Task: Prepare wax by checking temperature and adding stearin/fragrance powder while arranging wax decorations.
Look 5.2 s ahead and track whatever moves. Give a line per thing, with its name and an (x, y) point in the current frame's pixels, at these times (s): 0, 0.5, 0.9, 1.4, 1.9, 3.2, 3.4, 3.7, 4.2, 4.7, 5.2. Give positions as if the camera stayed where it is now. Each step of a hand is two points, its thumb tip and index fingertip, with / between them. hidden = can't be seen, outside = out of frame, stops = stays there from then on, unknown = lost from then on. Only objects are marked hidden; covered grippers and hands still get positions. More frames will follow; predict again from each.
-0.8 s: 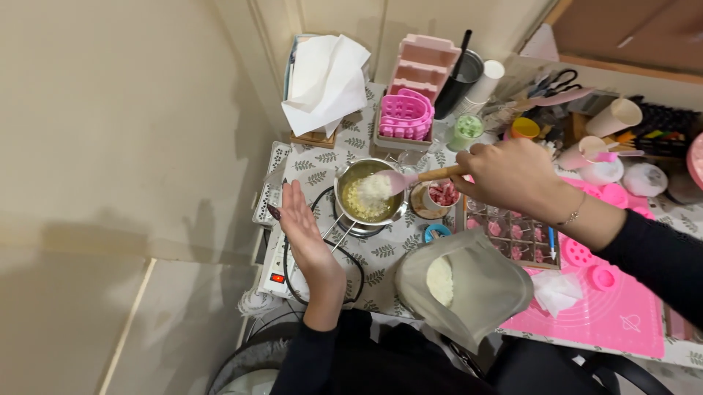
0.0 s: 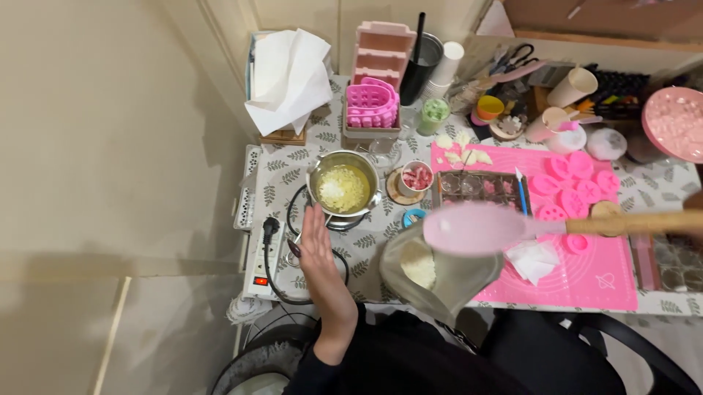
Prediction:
pink silicone spoon with wooden handle: (582, 225) (430, 259) (439, 267) (462, 283) (498, 279) (524, 276) (531, 276) (533, 246) (416, 175) (384, 157) (406, 167)
translucent bag of white wax flakes: (439, 272) (412, 274) (417, 273) (428, 274) stops
left hand: (302, 246)/(309, 209) (363, 260)/(379, 251) (369, 267)/(384, 255) (367, 264)/(385, 256) (361, 264)/(365, 224) (358, 266)/(378, 216) (362, 264)/(378, 216) (348, 242)/(366, 200) (272, 223)/(282, 190) (244, 226)/(255, 196) (257, 216)/(269, 189)
right hand: (532, 233)/(545, 215) (439, 272)/(421, 255) (445, 285)/(419, 276) (483, 290)/(497, 275) (536, 296)/(543, 278) (579, 297)/(586, 278) (586, 298)/(599, 283) (593, 268)/(606, 253) (450, 179)/(464, 169) (409, 156)/(424, 147) (431, 177)/(441, 162)

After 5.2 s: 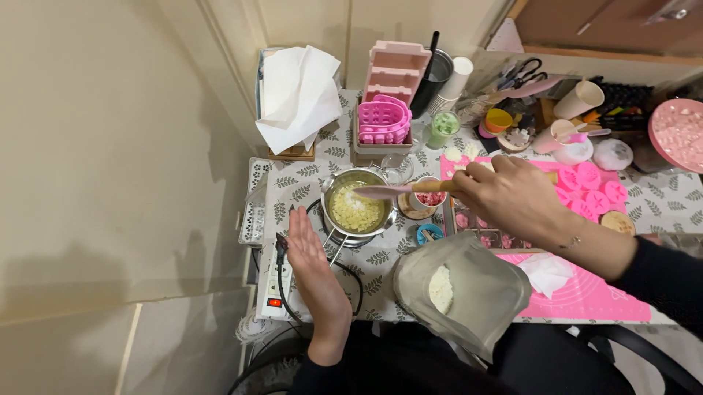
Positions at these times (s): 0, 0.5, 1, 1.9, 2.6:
pink silicone spoon with wooden handle: (434, 187) (434, 195) (440, 199) hidden (453, 298)
translucent bag of white wax flakes: (461, 290) (461, 290) (461, 290) (461, 290) (434, 294)
left hand: (285, 240)/(294, 209) (382, 234)/(360, 194) (401, 226)/(357, 191) (372, 255)/(386, 235) (376, 278)/(399, 272)
right hand: (460, 197)/(471, 183) (465, 210)/(470, 195) (469, 213)/(478, 202) unknown

